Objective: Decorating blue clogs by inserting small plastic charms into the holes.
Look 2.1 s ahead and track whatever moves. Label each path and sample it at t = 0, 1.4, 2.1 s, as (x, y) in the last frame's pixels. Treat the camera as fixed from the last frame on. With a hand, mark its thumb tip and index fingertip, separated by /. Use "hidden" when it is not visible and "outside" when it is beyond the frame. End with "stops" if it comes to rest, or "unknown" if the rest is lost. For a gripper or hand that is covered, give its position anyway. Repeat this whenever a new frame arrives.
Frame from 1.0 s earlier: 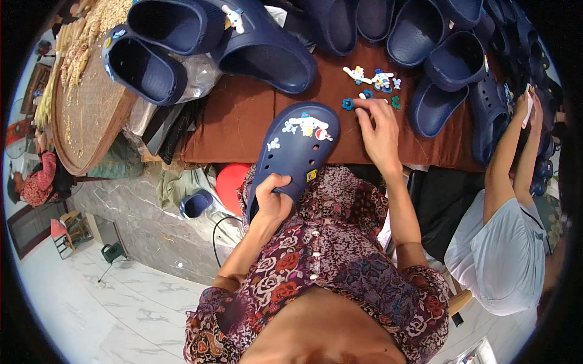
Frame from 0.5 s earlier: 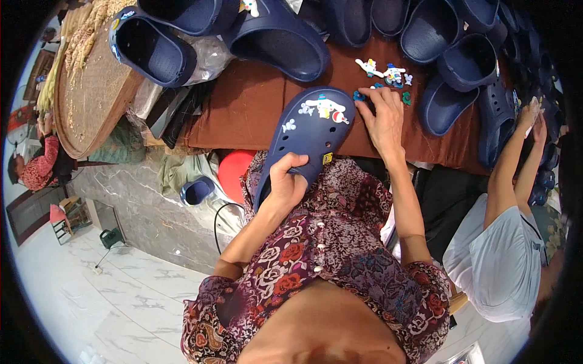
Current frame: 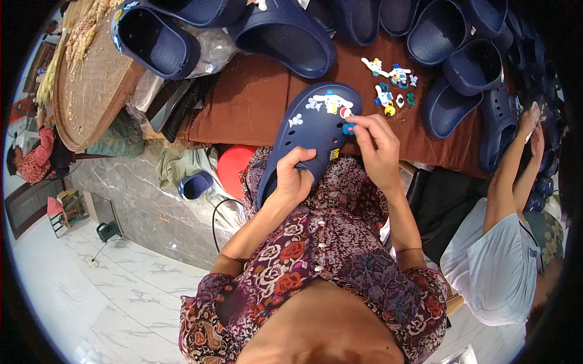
left hand: (309, 150)/(319, 129) (306, 138)/(319, 128) (313, 149)/(318, 138)
right hand: (354, 127)/(351, 119) (344, 134)/(344, 117) (389, 91)/(390, 84)

